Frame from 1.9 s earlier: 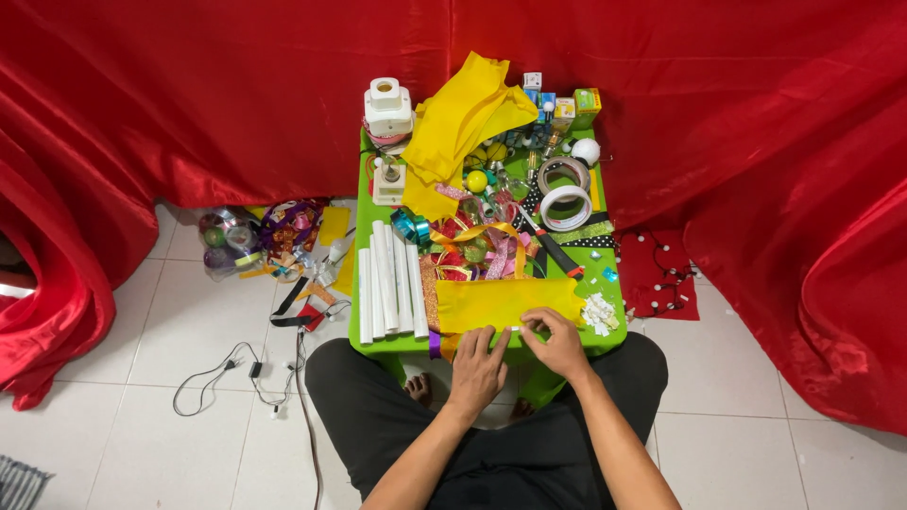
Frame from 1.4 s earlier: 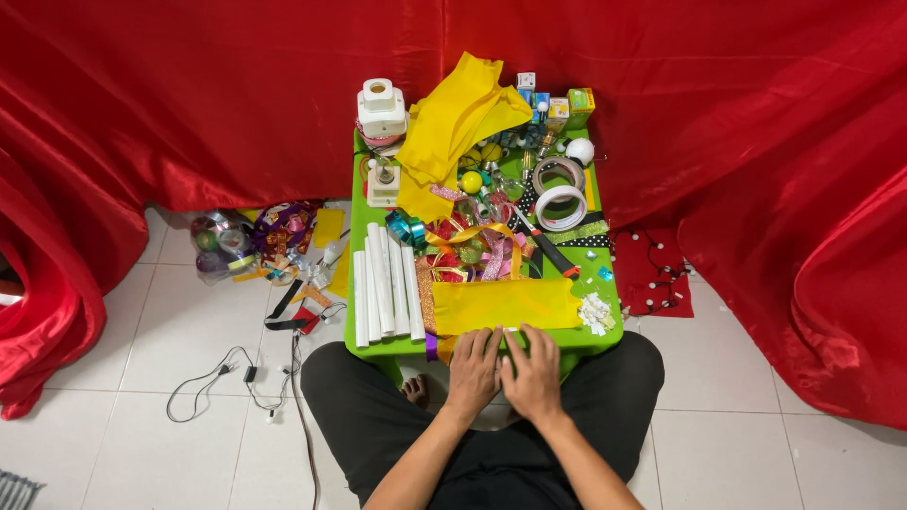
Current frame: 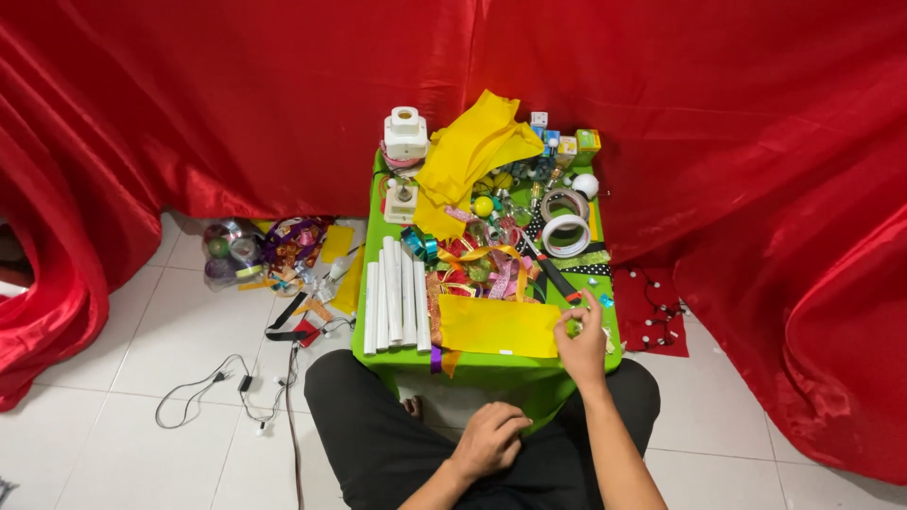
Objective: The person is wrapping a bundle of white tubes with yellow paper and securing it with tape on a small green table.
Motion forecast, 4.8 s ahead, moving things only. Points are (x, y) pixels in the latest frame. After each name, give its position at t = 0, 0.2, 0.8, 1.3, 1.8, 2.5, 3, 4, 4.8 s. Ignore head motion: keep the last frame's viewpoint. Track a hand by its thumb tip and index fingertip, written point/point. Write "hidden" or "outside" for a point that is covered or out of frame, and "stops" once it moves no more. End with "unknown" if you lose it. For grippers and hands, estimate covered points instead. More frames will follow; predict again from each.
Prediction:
yellow paper sheet: (500, 326) (505, 338) (501, 343) (458, 346) (450, 357) (444, 373) (443, 377) (445, 386) (441, 371)
small white tape backing strip: (506, 351) (509, 364) (498, 374) (491, 377) (498, 379) (503, 382) (504, 384) (508, 386) (569, 339)
left hand: (516, 434)/(525, 419) (520, 413)/(523, 384) (487, 364)/(491, 353) (480, 373)/(480, 357) (486, 385)/(486, 372) (493, 390)/(494, 374) (496, 391)/(497, 382) (498, 393)/(508, 387) (471, 393)/(466, 380)
right hand: (561, 325)/(582, 292) (569, 340)/(585, 303) (584, 378)/(608, 355) (499, 385)/(498, 368) (501, 382)/(503, 368) (504, 390)/(506, 378) (502, 394)/(505, 384) (515, 391)/(508, 384) (578, 342)/(576, 339)

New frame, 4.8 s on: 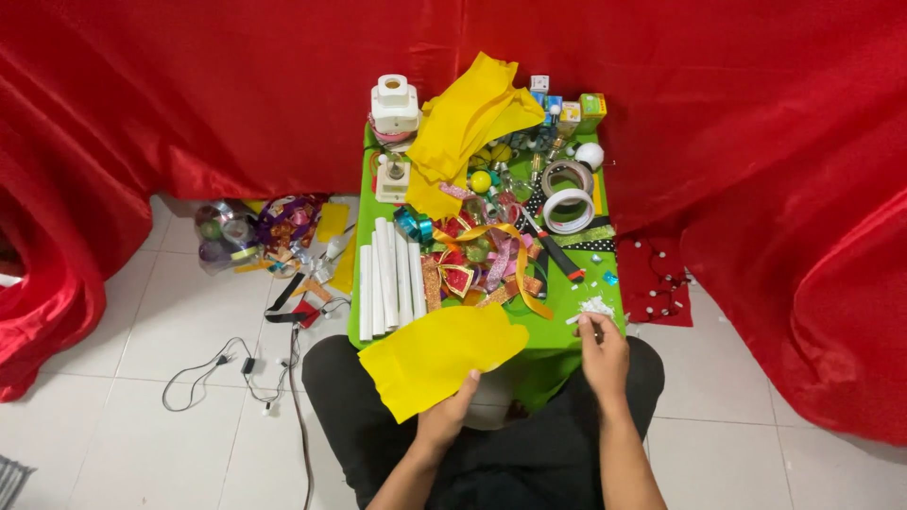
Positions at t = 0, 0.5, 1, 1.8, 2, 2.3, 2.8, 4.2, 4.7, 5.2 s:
yellow paper sheet: (441, 356) (434, 345) (489, 373) (539, 348) (531, 344) (523, 342) (516, 345) (515, 348) (515, 348) (507, 351)
white tube: (385, 271) (385, 271) (385, 271) (385, 271) (385, 271) (385, 271) (385, 271) (472, 294) (517, 338) (503, 336)
left hand: (473, 378)/(467, 363) (457, 378)/(459, 362) (472, 406)/(483, 389) (464, 407)/(479, 355) (479, 385)/(470, 352) (460, 352)/(443, 322) (441, 347)/(426, 319) (442, 339)/(436, 318) (478, 360)/(485, 335) (471, 354)/(473, 330)
right hand: (583, 323)/(582, 319) (602, 314)/(609, 320) (567, 352)/(543, 327) (567, 341)/(559, 331) (564, 347)/(560, 334) (565, 351)/(559, 343) (568, 361)/(563, 359) (525, 391)/(527, 374) (516, 432)/(510, 405) (531, 358)/(535, 334)

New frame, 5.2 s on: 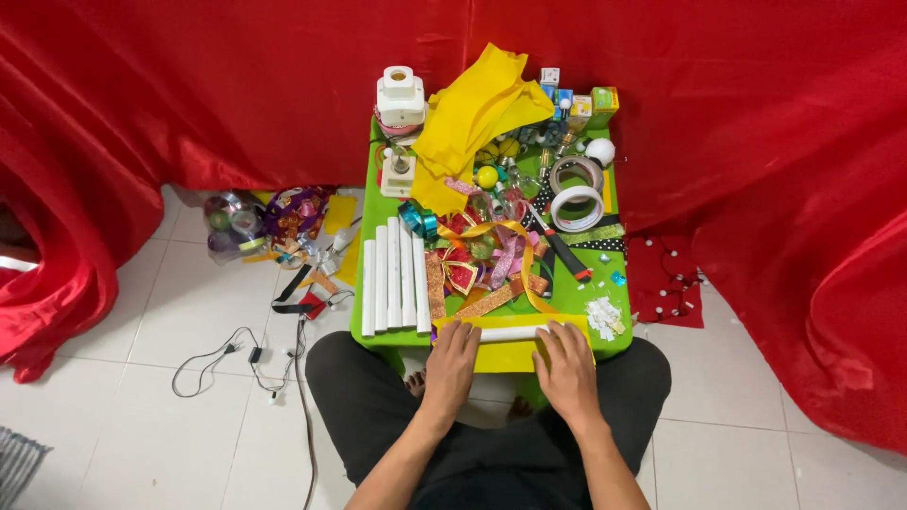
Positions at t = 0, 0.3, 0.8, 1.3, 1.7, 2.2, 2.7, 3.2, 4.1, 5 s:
copper glitter ribbon: (488, 300) (488, 300) (488, 300) (488, 300) (483, 304) (473, 292) (473, 271) stops
left hand: (475, 350)/(478, 327) (507, 394)/(514, 379) (511, 379)/(514, 353) (520, 391)/(528, 375) (510, 440)/(520, 433) (481, 426)/(481, 426) (483, 422)/(486, 420) (494, 348)/(499, 322) (489, 341)/(498, 325) (483, 333)/(497, 325)
right hand: (536, 357)/(541, 332) (538, 348)/(540, 328) (541, 343)/(540, 329) (559, 325)/(559, 311) (509, 304)/(493, 288) (498, 271)/(496, 269) (540, 268)/(540, 250) (578, 330)/(567, 308) (556, 296)/(548, 283) (594, 335)/(585, 306)

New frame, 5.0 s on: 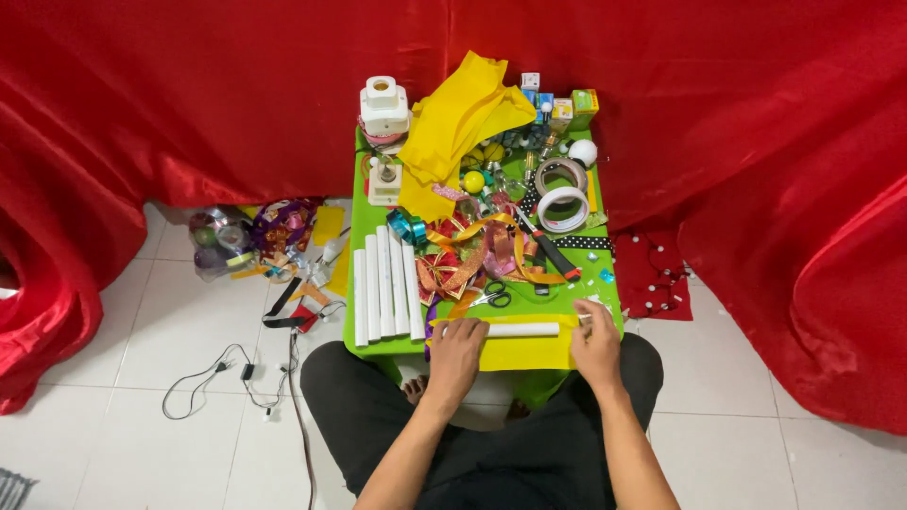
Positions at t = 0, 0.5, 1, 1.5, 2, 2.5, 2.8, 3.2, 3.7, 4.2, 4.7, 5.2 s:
left hand: (475, 334)/(489, 325) (473, 336)/(488, 324) (506, 382)/(516, 362) (513, 392)/(518, 372) (499, 373)/(499, 349) (497, 375)/(497, 350) (497, 375)/(498, 350) (501, 376)/(502, 350) (513, 360)/(485, 326) (496, 361)/(484, 326) (490, 365)/(483, 326) (498, 369)/(484, 326)
right hand: (585, 330)/(574, 303) (566, 331)/(557, 317) (532, 332)/(530, 320) (533, 334)/(532, 319) (532, 335)/(532, 322) (532, 336)/(531, 323) (530, 334)/(528, 323) (530, 335)/(529, 323) (531, 334)/(527, 320) (515, 359)/(516, 327) stops

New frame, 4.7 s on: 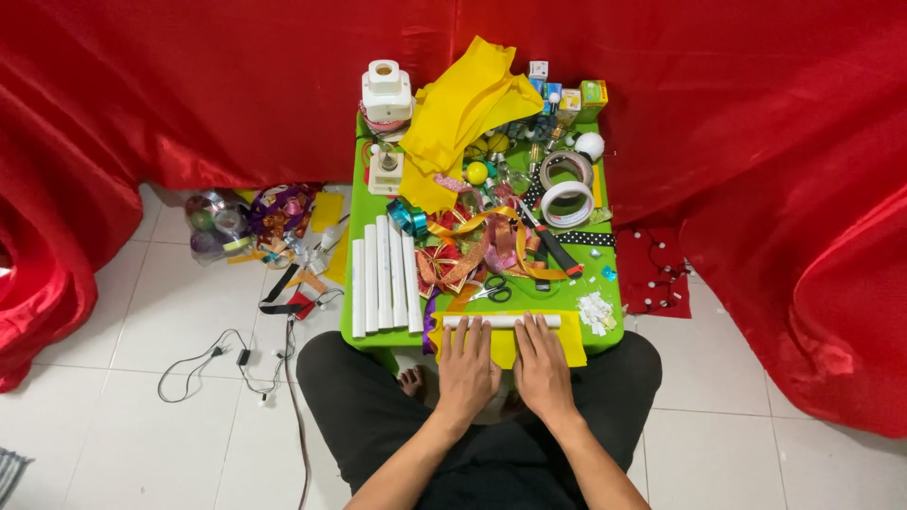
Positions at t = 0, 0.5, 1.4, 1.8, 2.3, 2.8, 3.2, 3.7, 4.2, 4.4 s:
white tube: (502, 320) (504, 321) (501, 310) (501, 311) (503, 319) (502, 326) (503, 327) (512, 319) (511, 347) (506, 348)
left hand: (490, 361)/(485, 322) (499, 366)/(486, 322) (491, 342)/(487, 301) (490, 345)/(487, 303) (492, 364)/(489, 320) (501, 370)/(487, 328) (492, 333)/(493, 305) (489, 329)/(496, 310) (478, 362)/(491, 328) (482, 367)/(490, 335)
right hand: (520, 357)/(519, 323) (515, 354)/(520, 321) (513, 328)/(514, 299) (513, 331)/(514, 301) (514, 349)/(516, 318) (505, 364)/(520, 329) (507, 362)/(521, 330) (532, 364)/(549, 338) (521, 373)/(528, 346) (505, 373)/(500, 334)

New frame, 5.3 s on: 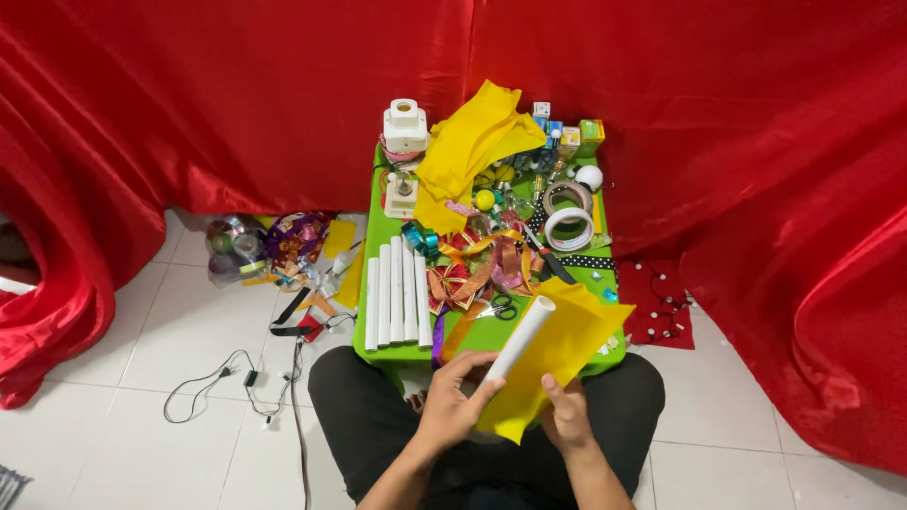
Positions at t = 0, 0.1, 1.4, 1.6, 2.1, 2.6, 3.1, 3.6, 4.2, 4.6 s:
yellow paper sheet: (553, 354) (546, 356) (518, 346) (519, 346) (517, 348) (510, 342) stops
white tube: (514, 348) (507, 350) (500, 349) (503, 349) (502, 354) (492, 347) (490, 345) (492, 346) (499, 346) (509, 348)
left hand: (500, 386)/(502, 360) (500, 384)/(501, 360) (508, 373)/(495, 341) (505, 375)/(495, 343) (505, 377)/(494, 345) (499, 373)/(486, 345) (494, 371)/(479, 341) (496, 371)/(485, 345) (505, 381)/(493, 348) (509, 403)/(504, 352)
right hand: (545, 381)/(542, 354) (539, 380)/(537, 356) (533, 368)/(518, 344) (532, 368)/(518, 345) (530, 368)/(514, 348) (512, 368)/(500, 351) (515, 366)/(502, 351) (510, 369)/(496, 354) (493, 378)/(499, 350) (500, 373)/(519, 341)

